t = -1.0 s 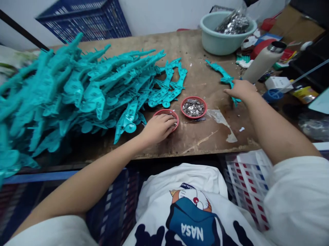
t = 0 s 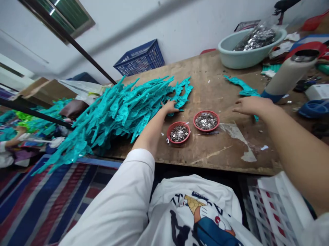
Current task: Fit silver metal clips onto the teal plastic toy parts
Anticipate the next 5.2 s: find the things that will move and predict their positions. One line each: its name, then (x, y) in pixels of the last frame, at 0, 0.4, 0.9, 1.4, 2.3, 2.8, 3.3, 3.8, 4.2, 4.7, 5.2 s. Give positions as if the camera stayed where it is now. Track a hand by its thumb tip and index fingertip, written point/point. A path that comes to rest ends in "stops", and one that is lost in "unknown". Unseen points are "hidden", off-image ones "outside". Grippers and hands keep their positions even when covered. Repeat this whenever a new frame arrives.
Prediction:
teal plastic toy part: (175, 99) (184, 91) (189, 153) (191, 148) (191, 149) (191, 149) (191, 149) (191, 149) (195, 148) stops
thin metal hand tool: (208, 133) (208, 133) (208, 133) (208, 133) (208, 133) (208, 133) (208, 133) (208, 133) (208, 133) (208, 133) (202, 138)
left hand: (181, 112)/(178, 104) (199, 124)/(189, 112) (182, 165)/(196, 158) (184, 157)/(198, 157) (180, 138)/(183, 138) (181, 135)/(184, 133) (184, 133)/(188, 129) (191, 140)/(192, 132) (195, 162)/(203, 153) (194, 160)/(201, 154) (191, 152)/(194, 148)

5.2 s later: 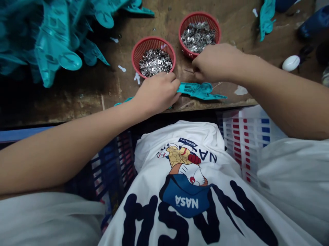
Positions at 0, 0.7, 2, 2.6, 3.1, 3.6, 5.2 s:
teal plastic toy part: (178, 89) (178, 91) (179, 90) (177, 92) outside outside outside
thin metal hand tool: (190, 71) hidden (193, 69) (186, 54) (186, 60) (187, 64) (187, 64)
left hand: (177, 94)/(179, 88) (177, 96)/(184, 85) (178, 97)/(186, 89) (174, 95)/(179, 92) (174, 74)/(191, 59) (173, 88)/(173, 86) unknown
right hand: (196, 75)/(199, 76) (190, 91)/(189, 89) (187, 76)/(189, 71) (190, 66)/(183, 58) outside (258, 14)/(272, 6) (186, 43)/(190, 44)

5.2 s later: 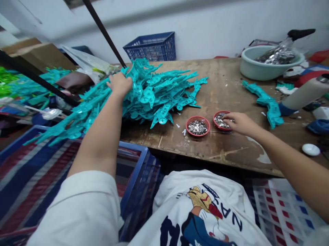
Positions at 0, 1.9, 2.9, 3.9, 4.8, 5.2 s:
teal plastic toy part: (129, 77) (209, 143) stops
left hand: (144, 84)/(131, 81) (202, 128)/(207, 126) (212, 129)/(217, 130) (208, 136)/(204, 133) (207, 130)/(202, 126) (202, 127)/(201, 126)
right hand: (220, 124)/(221, 124) (220, 127)/(218, 126) (211, 128)/(209, 129) (224, 139)/(225, 139) (232, 142)/(230, 143) (230, 144)/(230, 144)

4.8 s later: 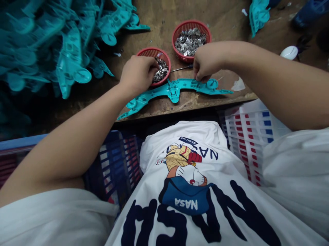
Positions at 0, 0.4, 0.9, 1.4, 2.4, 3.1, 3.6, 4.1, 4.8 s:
left hand: (164, 70)/(159, 67) (156, 69)/(157, 67) (162, 60)/(164, 45) (153, 68)/(156, 64) (159, 76)/(159, 72) (163, 73)/(158, 72) (162, 58)/(154, 66) (161, 54)/(159, 61) (162, 53)/(159, 52)
right hand: (201, 78)/(199, 80) (199, 81)/(199, 82) (188, 88)/(196, 81) (167, 79)/(166, 69) (172, 85)/(170, 77) (176, 82)/(173, 80) (176, 71)/(172, 72) (174, 69)/(169, 67) (174, 72)/(170, 72)

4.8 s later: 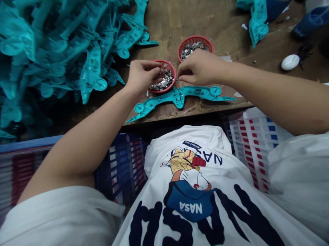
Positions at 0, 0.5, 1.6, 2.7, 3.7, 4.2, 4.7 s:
left hand: (170, 65)/(166, 63) (178, 73)/(181, 73) (179, 104)/(184, 101) (177, 102)/(182, 98) (171, 100)/(177, 96) unknown
right hand: (179, 80)/(176, 80) (170, 77)/(169, 78) (191, 92)/(183, 95) (189, 85)/(183, 84) (188, 90)/(187, 91) (190, 90)/(189, 90) (183, 78)/(180, 73)

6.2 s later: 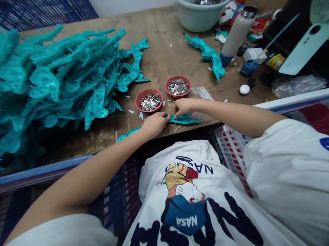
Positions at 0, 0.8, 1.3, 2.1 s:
teal plastic toy part: (166, 120) hidden hidden (207, 48)
left hand: (165, 122)/(169, 118) (157, 107)/(162, 103) (161, 111)/(164, 112) (162, 115)/(165, 115)

